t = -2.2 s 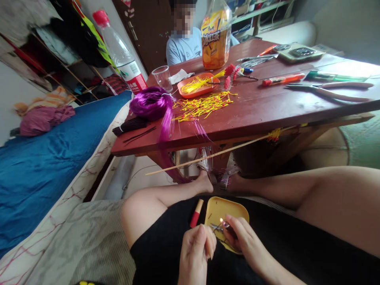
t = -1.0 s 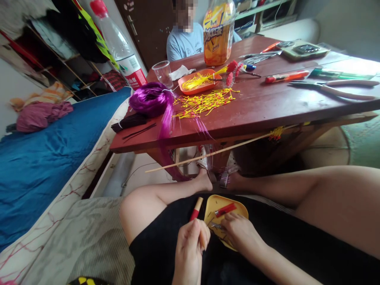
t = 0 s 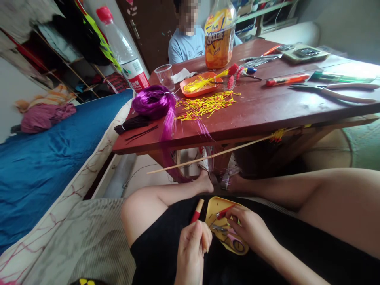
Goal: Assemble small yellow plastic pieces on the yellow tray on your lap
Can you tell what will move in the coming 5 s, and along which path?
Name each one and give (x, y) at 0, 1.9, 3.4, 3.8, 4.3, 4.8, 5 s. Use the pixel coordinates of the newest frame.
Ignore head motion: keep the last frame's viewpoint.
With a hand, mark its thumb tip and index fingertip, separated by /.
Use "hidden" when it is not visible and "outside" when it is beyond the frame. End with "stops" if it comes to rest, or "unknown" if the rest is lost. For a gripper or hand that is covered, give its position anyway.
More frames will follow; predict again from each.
small yellow plastic strand: hidden hidden (230, 240) (234, 228) (234, 237) (229, 228) (229, 227)
left hand: (199, 220)/(204, 252) (197, 213)/(206, 241) (239, 248)/(239, 259) (233, 236)/(230, 244) (233, 238)/(236, 244) (234, 239)/(231, 243) (235, 240)/(234, 245)

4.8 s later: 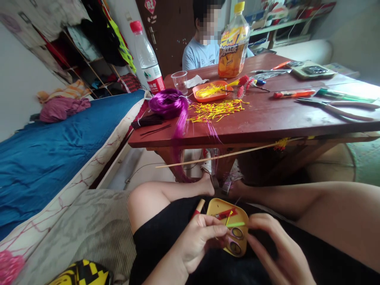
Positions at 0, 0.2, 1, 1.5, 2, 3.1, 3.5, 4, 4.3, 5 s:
small yellow plastic strand: (229, 219) (229, 219) (230, 218) (229, 214) hidden (221, 208) (221, 208) (220, 203) (220, 202) (221, 196)
thin dark wire: hidden hidden hidden hidden hidden hidden hidden (218, 187) (217, 177) (218, 173)
left hand: (233, 229)/(229, 233) (234, 229)/(232, 234) (233, 229)/(232, 233) (233, 232)/(233, 231) (228, 248)/(230, 245) (220, 215)/(221, 213) (220, 213)/(220, 214) (218, 211)/(227, 220) (221, 214)/(230, 219) (223, 202)/(220, 204)
right hand: (241, 232)/(236, 223) (239, 246)/(222, 227) (236, 253)/(224, 231) (241, 250)/(220, 231) (251, 266)/(236, 258) (223, 206)/(220, 213) (225, 205)/(220, 213) (213, 196)/(220, 200) (211, 192)/(219, 196) (215, 186)/(212, 192)

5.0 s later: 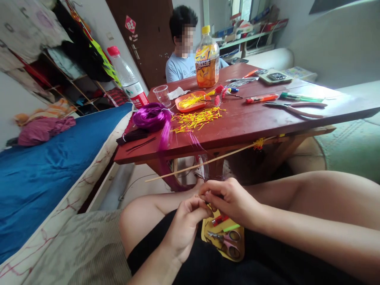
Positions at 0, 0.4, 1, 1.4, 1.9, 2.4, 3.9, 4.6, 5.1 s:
small yellow plastic strand: (210, 206) (210, 207) (211, 207) (211, 207) (208, 207) hidden hidden (214, 213) hidden
thin dark wire: (205, 182) (201, 188) (202, 181) (203, 187) (205, 197) (203, 185) hidden hidden (203, 192)
left hand: (212, 211)/(209, 214) (208, 212)/(216, 221) (207, 205)/(210, 212) (213, 211)/(208, 214) (210, 212)/(212, 222) (210, 219)/(219, 221) (217, 213)/(213, 218) (219, 218)/(212, 221) (211, 224)/(222, 226)
right hand: (204, 196)/(201, 202) (202, 197)/(202, 201) (209, 201)/(203, 203) (218, 224)/(211, 220) (207, 200)/(210, 208) (201, 196)/(208, 204) (219, 223)/(212, 224) (222, 235)/(212, 233) (200, 201)/(210, 210)

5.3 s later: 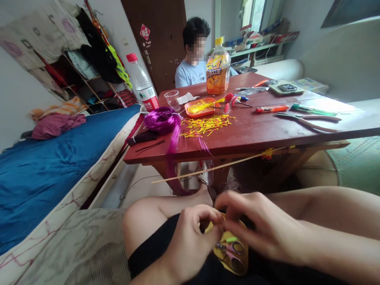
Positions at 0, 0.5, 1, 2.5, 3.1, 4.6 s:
left hand: (222, 227)/(224, 234) (217, 226)/(226, 232) (227, 230)/(221, 231) (213, 228)/(223, 237) (211, 222)/(217, 228) (216, 233)/(224, 244)
right hand: (221, 222)/(218, 223) (214, 210)/(220, 220) (237, 250)/(224, 246) (216, 222)/(216, 219) (220, 223)/(218, 230) (224, 240)/(227, 245)

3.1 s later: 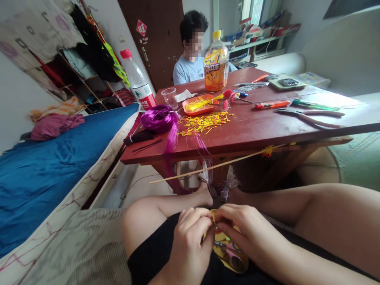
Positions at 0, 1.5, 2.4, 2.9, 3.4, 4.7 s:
small yellow plastic strand: (214, 222) hidden (218, 234) (219, 232) (219, 231) hidden
left hand: (210, 223)/(216, 229) (215, 234)/(223, 246) (215, 235)/(218, 247) (216, 234)/(221, 240) (216, 234)/(219, 240) (220, 224)/(219, 231)
right hand: (219, 224)/(217, 231) (223, 241)/(226, 247) (218, 238)/(224, 242) (220, 236)/(225, 240) (218, 238)/(224, 240) (222, 223)/(223, 233)

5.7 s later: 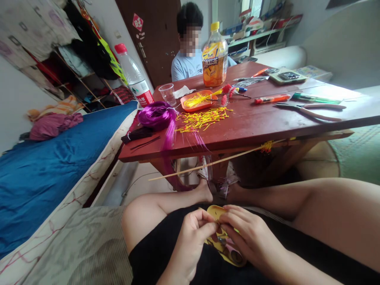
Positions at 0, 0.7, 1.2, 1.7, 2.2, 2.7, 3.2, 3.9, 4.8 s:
small yellow plastic strand: hidden hidden hidden hidden (221, 218) (220, 220) (217, 230) (222, 231) (223, 227)
left hand: (220, 224)/(216, 224) (214, 214)/(214, 217) (219, 226)/(222, 240) (215, 222)/(219, 236) (223, 235)/(228, 237) (223, 239)/(230, 251) (213, 231)/(219, 246) (223, 229)/(229, 235) (229, 236)/(227, 242)
right hand: (225, 221)/(217, 229) (223, 229)/(225, 239) (221, 229)/(222, 237) (220, 225)/(221, 235) (221, 221)/(222, 228) (219, 225)/(217, 230) (218, 226)/(221, 241) (220, 222)/(223, 236) (222, 220)/(227, 233)

